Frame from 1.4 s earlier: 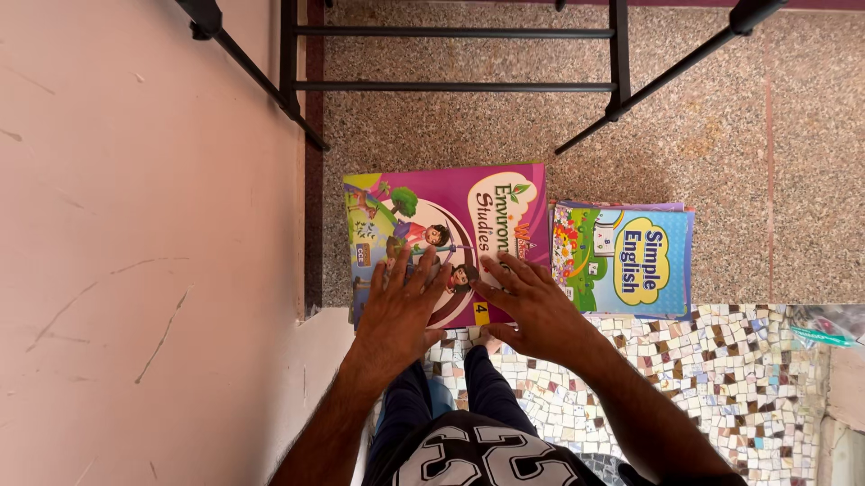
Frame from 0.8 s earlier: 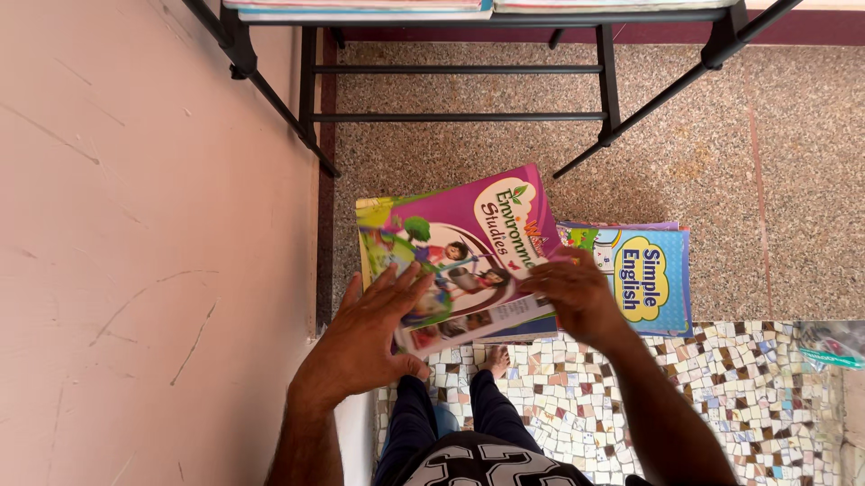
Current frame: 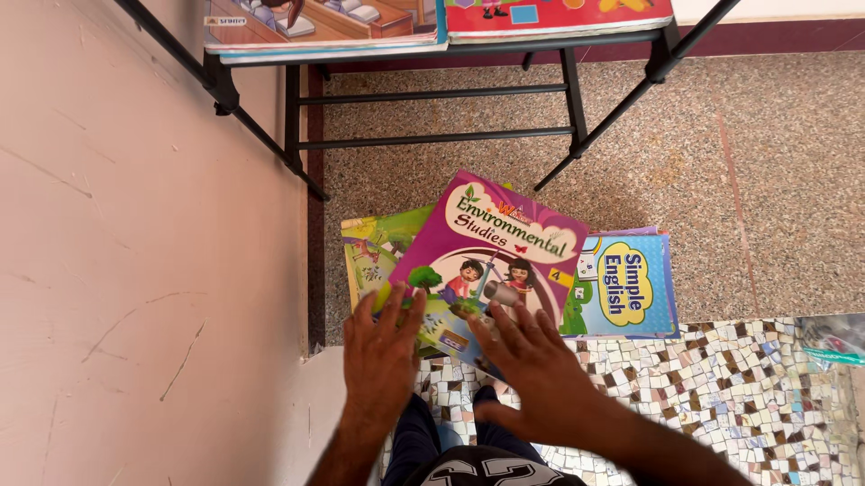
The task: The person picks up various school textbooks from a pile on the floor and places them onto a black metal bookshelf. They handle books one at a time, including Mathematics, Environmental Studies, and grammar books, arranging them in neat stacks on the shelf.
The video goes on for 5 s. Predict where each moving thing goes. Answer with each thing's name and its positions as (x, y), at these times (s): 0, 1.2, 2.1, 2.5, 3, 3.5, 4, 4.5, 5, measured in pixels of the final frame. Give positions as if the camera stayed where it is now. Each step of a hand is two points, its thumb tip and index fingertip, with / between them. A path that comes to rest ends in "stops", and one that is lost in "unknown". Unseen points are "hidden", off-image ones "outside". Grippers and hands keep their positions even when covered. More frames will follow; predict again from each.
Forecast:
purple Environmental Studies 4 textbook: (480, 279) (478, 279) outside outside outside outside outside outside (543, 35)
green Environmental Studies 1 textbook: (392, 246) (392, 246) (392, 246) (392, 246) (392, 246) (392, 246) (392, 246) (392, 246) (429, 278)
left hand: (411, 337)/(421, 291) (464, 370)/(472, 331) (526, 98)/(531, 43) (484, 121)/(489, 68) (484, 75)/(494, 20) (486, 49)/(492, 3) (489, 48)/(495, 2) (486, 57)/outside (450, 298)/(430, 240)
right hand: (481, 405)/(475, 320) (531, 380)/(503, 333) (599, 102)/(578, 47) (603, 112)/(599, 85) (611, 37)/(612, 23) (619, 21)/(606, 5) (618, 29)/(605, 7) (611, 30)/(604, 9) (471, 269)/(464, 238)

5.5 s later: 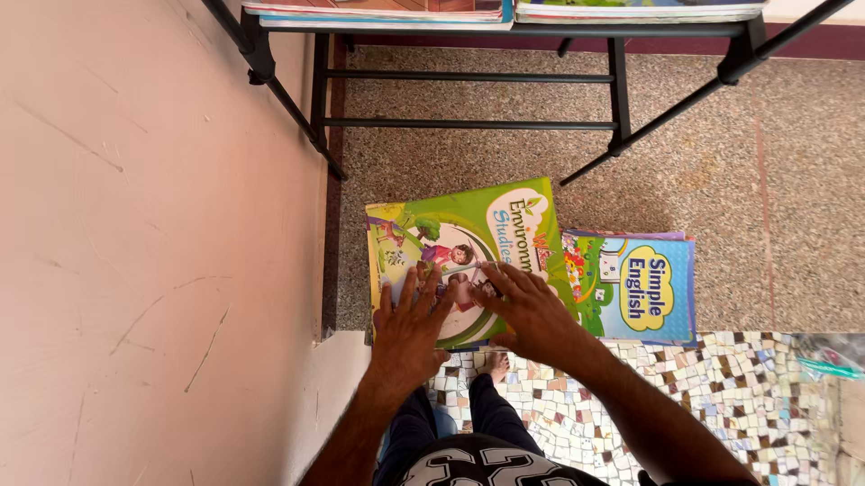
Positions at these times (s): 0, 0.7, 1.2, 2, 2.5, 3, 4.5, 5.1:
green Environmental Studies 1 textbook: (466, 267) (468, 267) (470, 263) (498, 260) (504, 260) (497, 273) outside outside
left hand: (446, 359)/(453, 284) (431, 353)/(444, 288) (414, 325)/(428, 295) (457, 346)/(481, 304) (467, 344)/(491, 298) (464, 352)/(487, 309) (334, 126)/(333, 48) (336, 73)/(333, 6)
right hand: (494, 342)/(472, 288) (494, 330)/(481, 306) (522, 311)/(504, 289) (551, 334)/(522, 315) (540, 338)/(516, 294) (535, 357)/(514, 311) (516, 101)/(496, 62) (496, 43)/(480, 13)

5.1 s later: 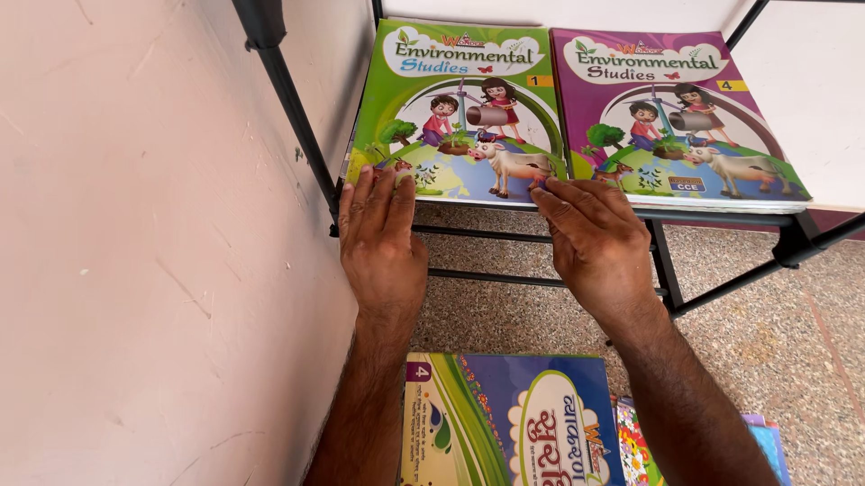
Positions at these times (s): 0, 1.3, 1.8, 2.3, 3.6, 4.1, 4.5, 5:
green Environmental Studies 1 textbook: (459, 108) (463, 95) (443, 152) stops
blue Hindi grammar 4 textbook: (511, 425) (511, 425) (511, 425) (504, 446) (544, 460) (548, 425) (549, 417) (572, 444)
left hand: (398, 226)/(406, 176) (400, 199)/(405, 160) (465, 289)/(456, 247) outside/(504, 455) outside/(486, 455) outside/(503, 434) outside/(505, 439) outside/(536, 469)
right hand: (550, 214)/(538, 191) (549, 197)/(534, 173) (559, 280)/(538, 253) outside/(521, 464) (628, 469)/(603, 473) outside/(520, 468) outside outside/(571, 474)

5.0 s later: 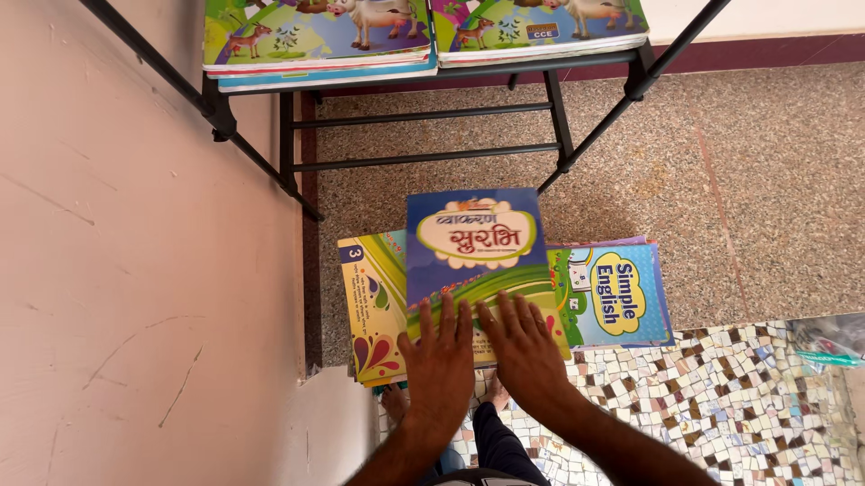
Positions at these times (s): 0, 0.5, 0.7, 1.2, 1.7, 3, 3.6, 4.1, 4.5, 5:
blue Hindi grammar 4 textbook: (481, 277) (465, 268) (463, 269) (508, 277) (533, 38) outside outside outside (542, 19) (542, 19)
left hand: (456, 343)/(458, 303) (450, 347)/(453, 301) (452, 344)/(460, 304) (489, 400)/(505, 360) (506, 139)/(518, 80) (472, 91)/(472, 34) (468, 73)/(475, 19) (467, 72)/(476, 16) (473, 214)/(466, 160) (441, 374)/(427, 292)
right hand: (506, 348)/(484, 301) (501, 344)/(481, 298) (499, 341)/(477, 299) (539, 404)/(528, 358) (588, 126)/(556, 75) (595, 43)/(593, 30) (599, 38)/(592, 23) (599, 38)/(592, 20) (509, 187)/(508, 156) (466, 353)/(447, 298)

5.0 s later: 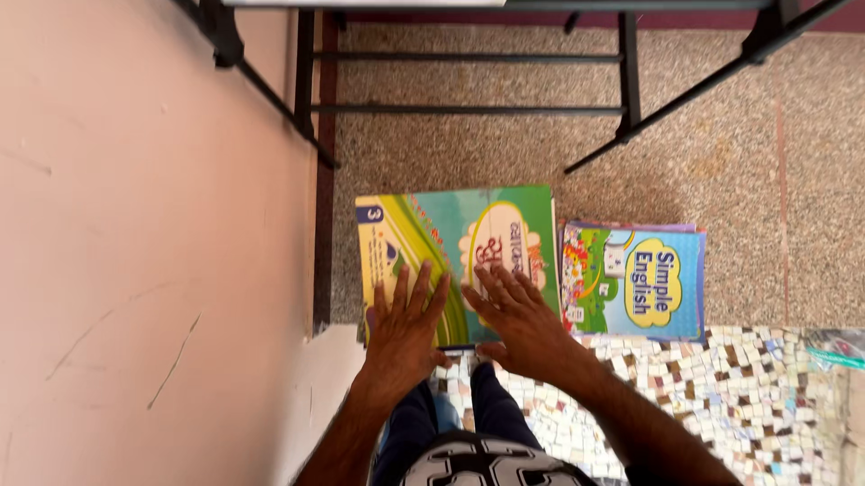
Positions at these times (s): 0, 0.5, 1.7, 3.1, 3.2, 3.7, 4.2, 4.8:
teal Hindi grammar 3 textbook: (459, 266) (461, 270) (511, 258) (496, 263) (496, 279) (470, 109) outside outside
left hand: (450, 369)/(444, 277) (436, 357)/(448, 283) (466, 367)/(475, 277) (468, 351)/(479, 299) (459, 365)/(476, 316) (395, 288)/(429, 230) (326, 99)/outside (316, 121)/(311, 39)
right hand: (480, 350)/(466, 286) (488, 357)/(463, 304) (494, 385)/(480, 299) (526, 344)/(496, 296) (523, 367)/(494, 313) (514, 294)/(464, 234) (463, 104)/outside (507, 87)/(477, 37)

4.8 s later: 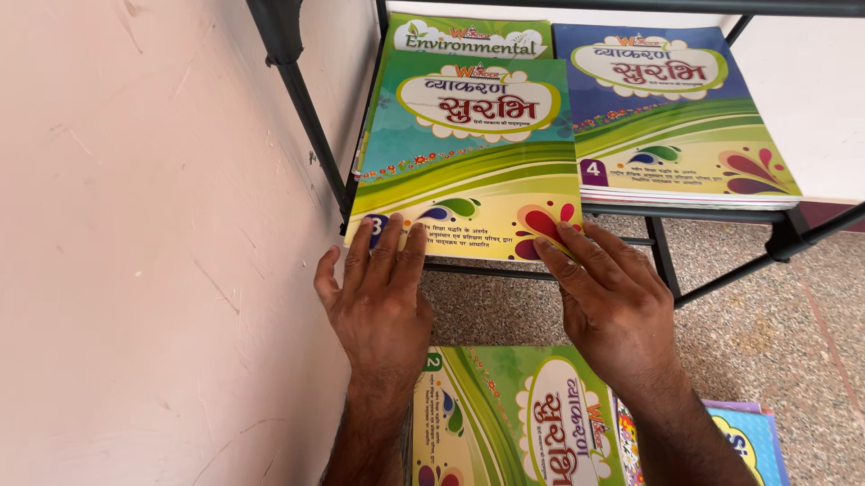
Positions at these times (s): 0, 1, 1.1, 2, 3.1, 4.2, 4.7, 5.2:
teal Hindi grammar 3 textbook: (466, 153) (453, 103) (454, 103) (461, 106) hidden hidden hidden hidden
light green Hindi grammar 2 textbook: (514, 421) (514, 421) (514, 421) (514, 421) (497, 412) (548, 411) stops
left hand: (407, 283)/(416, 229) (407, 200)/(405, 158) (406, 198)/(405, 158) (432, 255)/(429, 228) outside/(500, 440) outside/(521, 433) outside/(544, 456) outside/(545, 459)
right hand: (565, 271)/(544, 238) (534, 192)/(513, 170) (535, 192)/(514, 169) (543, 244)/(522, 224) outside/(515, 457) outside/(532, 472) outside outside/(571, 459)

